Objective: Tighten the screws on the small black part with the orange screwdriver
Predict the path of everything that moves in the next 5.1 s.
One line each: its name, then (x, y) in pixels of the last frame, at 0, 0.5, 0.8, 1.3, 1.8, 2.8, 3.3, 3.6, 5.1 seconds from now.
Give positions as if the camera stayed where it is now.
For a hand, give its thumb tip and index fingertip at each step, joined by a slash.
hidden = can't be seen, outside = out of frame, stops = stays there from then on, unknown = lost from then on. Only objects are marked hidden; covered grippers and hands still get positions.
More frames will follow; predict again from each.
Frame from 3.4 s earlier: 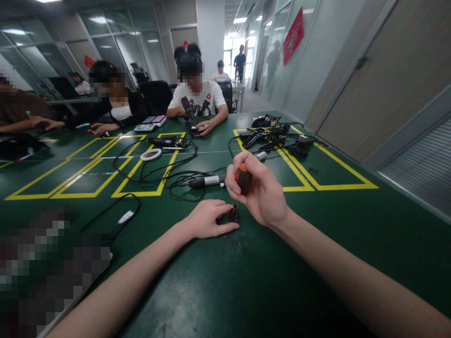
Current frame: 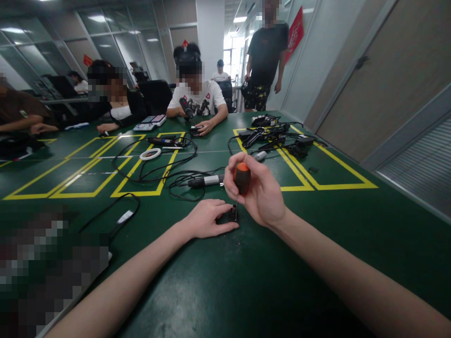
orange and black screwdriver: (242, 181) (244, 181) (245, 181) (246, 181) (248, 182) (246, 185) (238, 189) (244, 189) (253, 184)
right hand: (244, 152)/(235, 172) (248, 150)/(238, 174) (246, 147)/(238, 180) (246, 149)/(238, 181) (251, 146)/(240, 181) (245, 152)/(238, 186) (227, 163)/(233, 187) (239, 178)/(237, 185) (240, 186)/(242, 184)

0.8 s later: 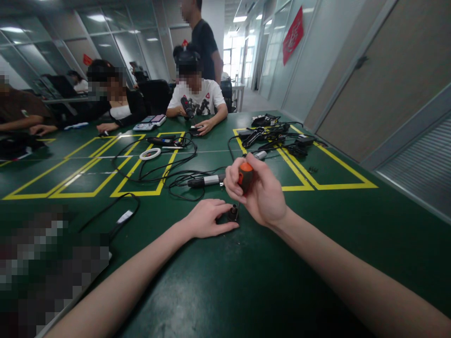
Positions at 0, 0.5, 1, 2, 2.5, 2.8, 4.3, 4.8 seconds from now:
orange and black screwdriver: (245, 181) (246, 181) (248, 182) (246, 185) (238, 189) (244, 189) (253, 184) (256, 183)
right hand: (245, 147)/(238, 180) (246, 148)/(238, 180) (251, 146)/(240, 181) (245, 151)/(238, 186) (227, 163)/(233, 187) (239, 178)/(236, 185) (240, 186)/(242, 183) (235, 179)/(250, 183)

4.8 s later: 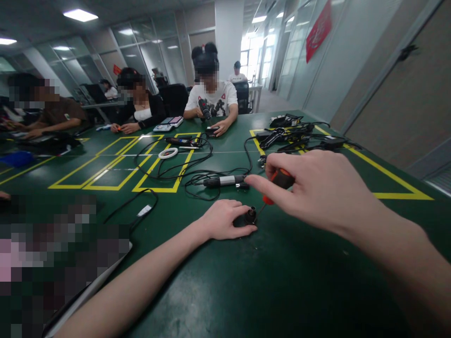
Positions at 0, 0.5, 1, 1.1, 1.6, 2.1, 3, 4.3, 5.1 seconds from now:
orange and black screwdriver: (278, 184) (277, 185) (272, 193) (270, 194) (273, 183) (273, 178) (265, 192) (272, 177) (263, 180)
right hand: (255, 179)/(271, 184) (262, 187)/(264, 188) (276, 192)/(299, 211) (283, 181)/(302, 198) (267, 150)/(273, 180) (267, 146)/(277, 181) (259, 168)/(263, 187) (268, 138)/(270, 183) (261, 153)/(262, 178)

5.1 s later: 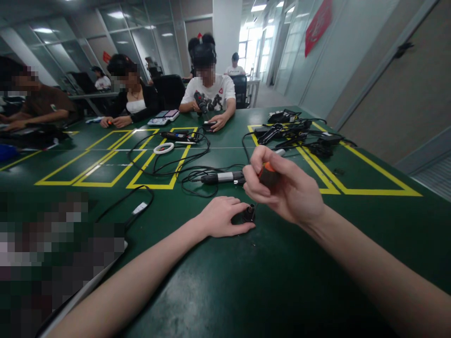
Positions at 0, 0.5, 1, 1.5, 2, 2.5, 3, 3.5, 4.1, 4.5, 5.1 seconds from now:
orange and black screwdriver: (266, 177) (267, 182) (272, 179) (272, 179) (268, 186) (270, 191) (281, 188) (279, 183) (272, 184) (278, 181) (279, 185)
right hand: (266, 149)/(264, 176) (265, 153)/(262, 176) (274, 145)/(266, 178) (277, 143)/(267, 182) (256, 181)/(258, 189) (259, 186)/(266, 193) (260, 180)/(263, 186) (264, 179)/(262, 180) (263, 185)/(261, 181) (260, 183)/(263, 177) (256, 179)/(266, 181)

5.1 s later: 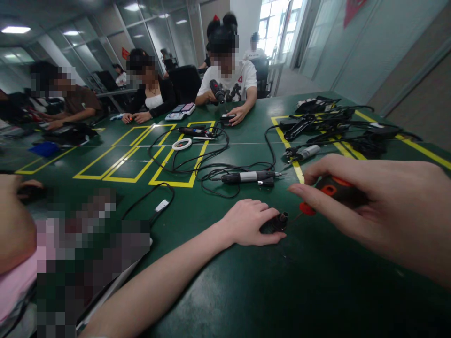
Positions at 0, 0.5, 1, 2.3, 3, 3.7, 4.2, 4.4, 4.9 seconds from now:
orange and black screwdriver: (328, 194) (330, 192) (334, 194) (314, 189) (319, 188) (320, 191) stops
right hand: (297, 186)/(306, 187) (311, 184)/(308, 183) (312, 190)/(308, 191) (298, 191)/(288, 180) (303, 187)/(287, 180) (303, 179)/(285, 180) (308, 177)/(275, 159) (297, 183)/(276, 171) (294, 184)/(281, 180)

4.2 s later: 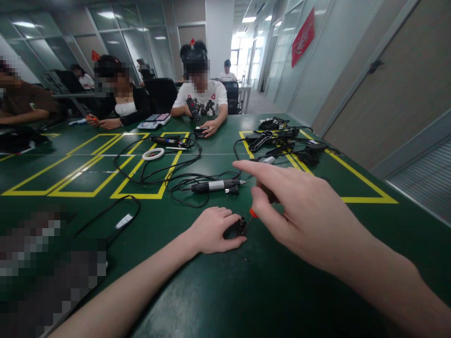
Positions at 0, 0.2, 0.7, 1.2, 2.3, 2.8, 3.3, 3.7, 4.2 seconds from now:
right hand: (253, 187)/(231, 172) (244, 192)/(232, 182) (243, 193)/(237, 190) (246, 193)/(240, 187) (249, 196)/(249, 196) (244, 199)/(251, 194) (242, 202)/(246, 195) (244, 202)/(250, 199) (244, 198)/(254, 198)

